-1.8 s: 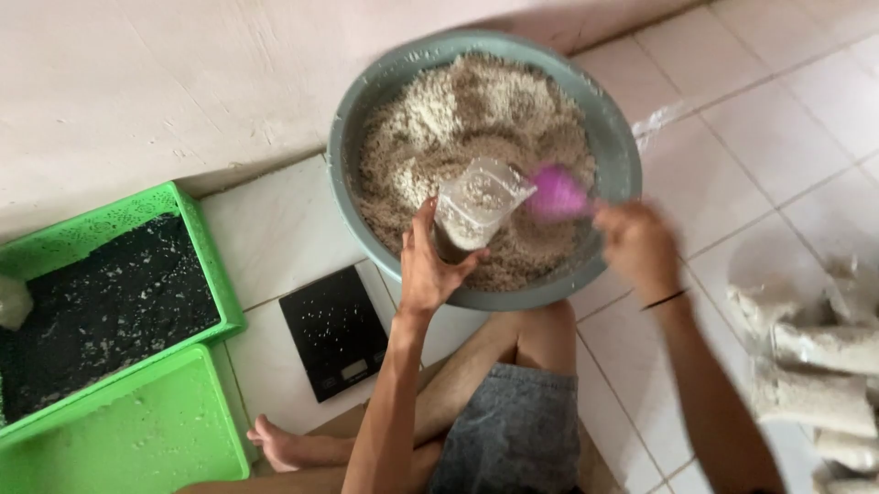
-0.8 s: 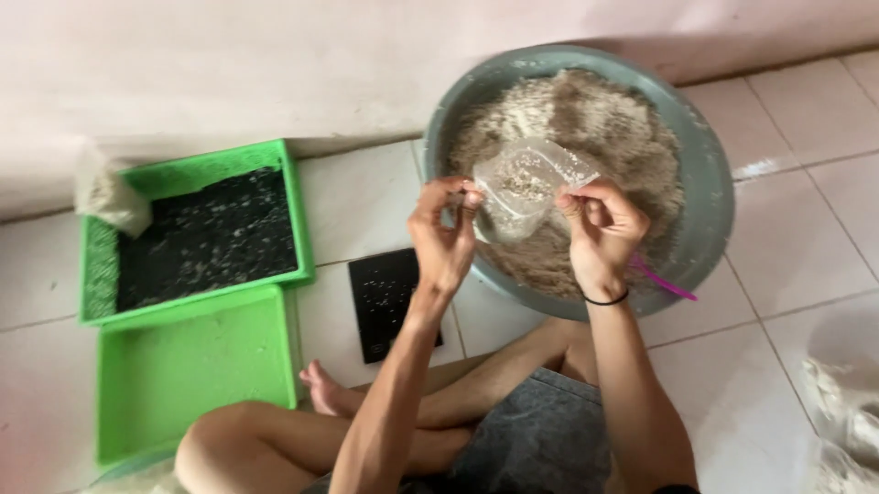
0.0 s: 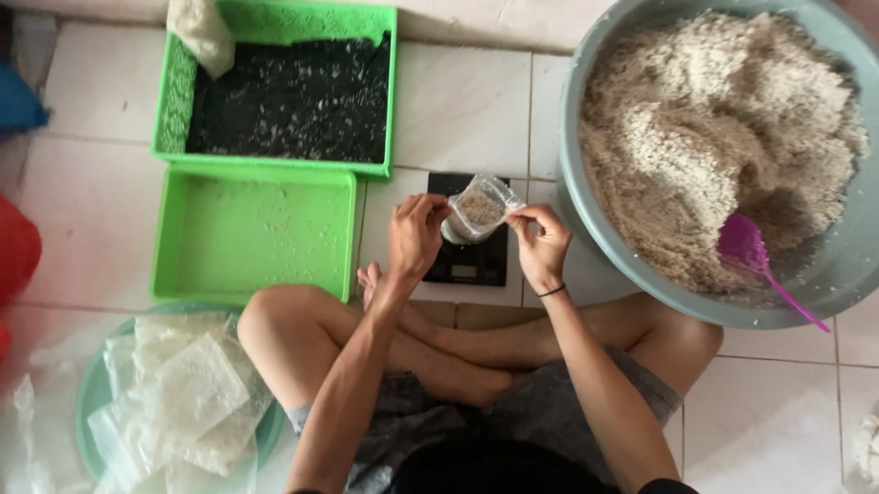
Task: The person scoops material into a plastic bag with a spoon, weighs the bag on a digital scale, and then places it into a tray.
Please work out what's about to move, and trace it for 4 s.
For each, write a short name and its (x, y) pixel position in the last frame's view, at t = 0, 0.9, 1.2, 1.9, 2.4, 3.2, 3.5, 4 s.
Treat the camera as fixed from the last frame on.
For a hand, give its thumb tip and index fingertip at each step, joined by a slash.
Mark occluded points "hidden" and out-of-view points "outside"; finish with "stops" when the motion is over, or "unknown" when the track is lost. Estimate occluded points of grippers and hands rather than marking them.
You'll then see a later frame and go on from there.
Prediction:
left hand: (450, 205)/(447, 207) (422, 234)/(433, 216) (424, 236)/(432, 220) (465, 259)/(438, 172) (481, 239)/(467, 185) (467, 210)/(462, 199) (453, 207)/(449, 199) (450, 203)/(450, 195)
right hand: (506, 211)/(511, 213) (516, 230)/(522, 209) (513, 229)/(510, 217) (500, 241)/(515, 200) (469, 235)/(489, 183) (481, 210)/(488, 201) stops

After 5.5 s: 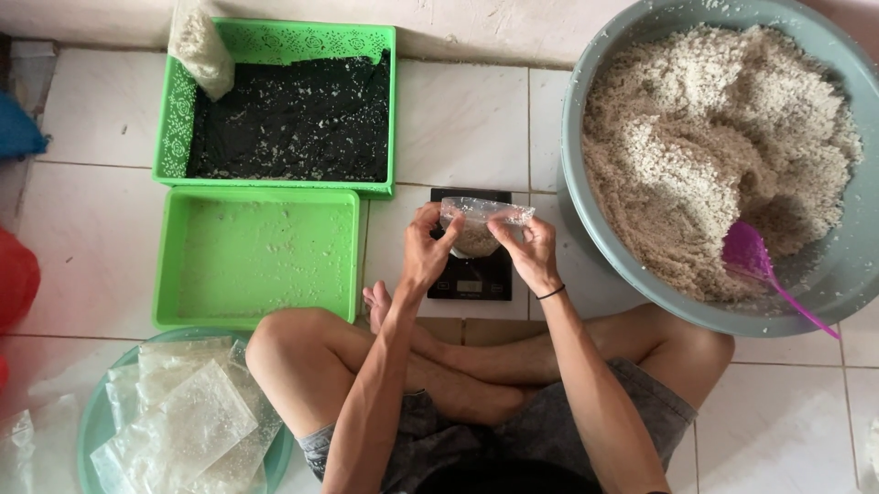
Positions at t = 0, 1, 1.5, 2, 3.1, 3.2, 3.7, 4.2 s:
left hand: (462, 219)/(460, 218) (478, 226)/(470, 222) (478, 227)/(473, 224) (478, 230)/(472, 223) (474, 225)/(467, 222) stops
right hand: (484, 223)/(488, 214) (484, 223)/(488, 213) (485, 223)/(487, 215) (483, 227)/(485, 222) (492, 224)/(496, 217) (496, 224)/(501, 216) (514, 222)/(517, 217) (508, 226)/(512, 218)

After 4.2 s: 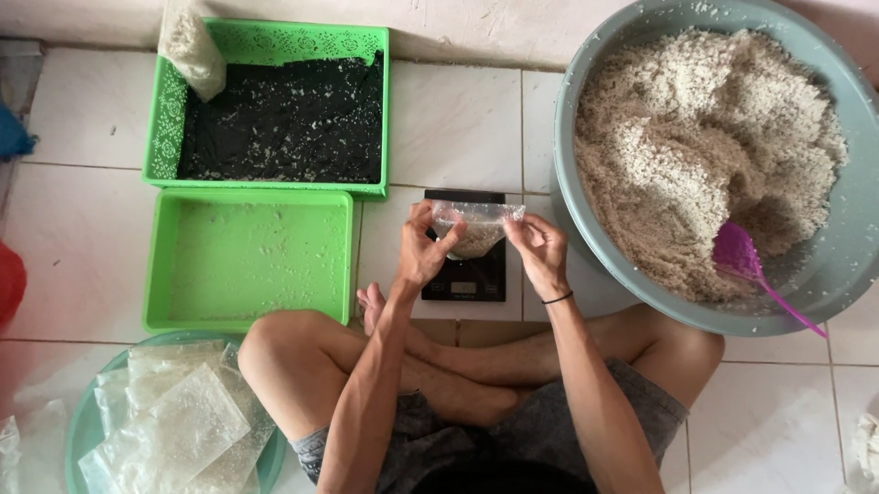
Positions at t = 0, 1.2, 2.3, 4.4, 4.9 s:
clear plastic bag filled with grain: (474, 228) (474, 229) (473, 230) (206, 26) (204, 28)
left hand: (465, 226)/(460, 223) (445, 223)/(442, 219) (470, 225)/(464, 222) (245, 51)/(191, 59) (244, 58)/(211, 72)
right hand: (502, 227)/(506, 219) (492, 221)/(494, 216) (473, 225)/(478, 216) unknown

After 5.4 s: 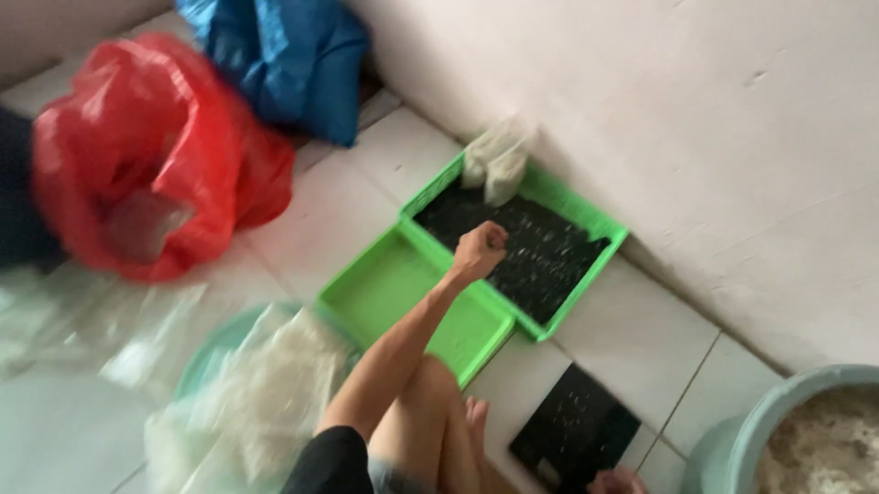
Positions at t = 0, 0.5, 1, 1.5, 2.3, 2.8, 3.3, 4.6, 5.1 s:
clear plastic zip bag: (254, 395) (254, 395) (251, 373) (242, 376) outside (614, 472) (609, 474) outside outside
left hand: (500, 257)/(506, 242) (324, 405)/(319, 360) (246, 379)/(204, 343) (218, 349)/(214, 326) (636, 468)/(635, 479) outside/(611, 392) outside/(631, 418) outside/(629, 470) (583, 462)/(601, 444)

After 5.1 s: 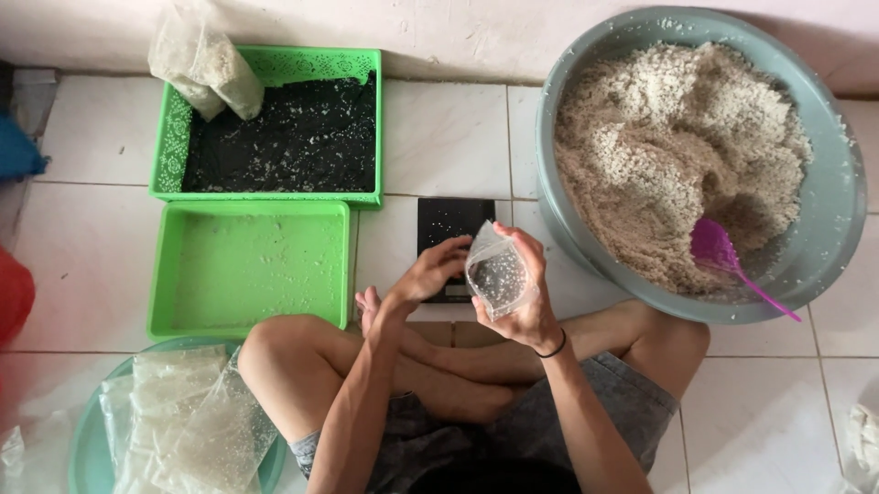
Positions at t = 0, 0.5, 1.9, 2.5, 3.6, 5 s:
clear plastic zip bag: (497, 270) (489, 282) (503, 265) (457, 245) (458, 256) (677, 197)
left hand: (465, 262)/(470, 238) (455, 233)/(468, 241) (473, 292)/(465, 228) (465, 260)/(436, 205) (468, 300)/(460, 217) (699, 249)/(675, 150)
right hand: (471, 297)/(515, 233) (469, 315)/(504, 245) (490, 293)/(521, 222) (476, 267)/(504, 219) (460, 304)/(482, 225) (732, 278)/(750, 289)

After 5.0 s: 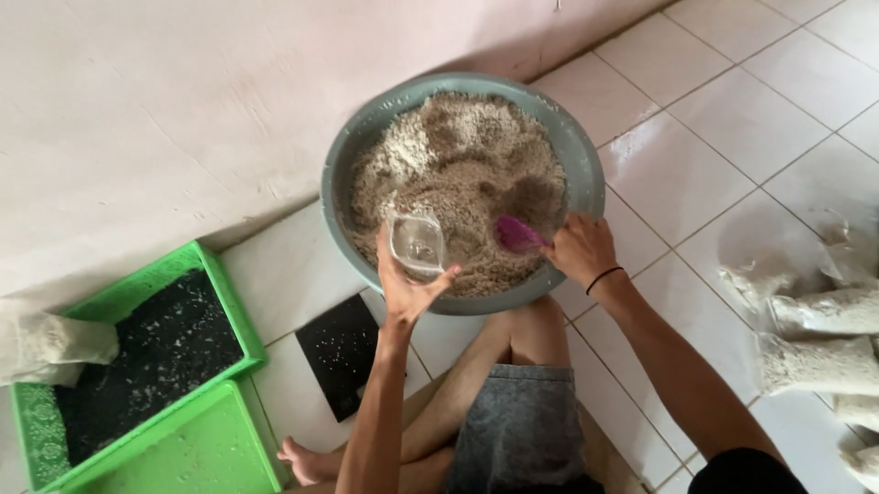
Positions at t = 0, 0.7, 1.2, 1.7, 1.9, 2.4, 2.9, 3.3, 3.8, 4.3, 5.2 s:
purple plastic spoon: (532, 239) (536, 236) (522, 234) (533, 173) (522, 158) (495, 162) (480, 177) (492, 176) (544, 203) (537, 231) (517, 162)
clear plastic zip bag: (418, 244) (434, 231) (438, 226) (451, 213) (453, 212) (456, 216) (459, 217) (452, 217) (450, 218) (450, 229) (460, 217)
left hand: (459, 268)/(393, 215) (470, 260)/(410, 211) (471, 259)/(409, 206) (475, 246)/(415, 199) (479, 240)/(414, 193) (481, 247)/(422, 202) (482, 248)/(423, 203) (478, 247)/(420, 204) (478, 249)/(418, 205) (470, 253)/(419, 217) (475, 250)/(422, 205)
right hand: (545, 248)/(565, 247) (547, 237)/(579, 251) (534, 234)/(573, 249) (568, 180)/(568, 193) (562, 158)/(560, 170) (522, 164)/(547, 179) (506, 188)/(523, 186) (530, 187)/(537, 180) (559, 210)/(575, 218) (553, 226)/(585, 234) (557, 156)/(559, 170)

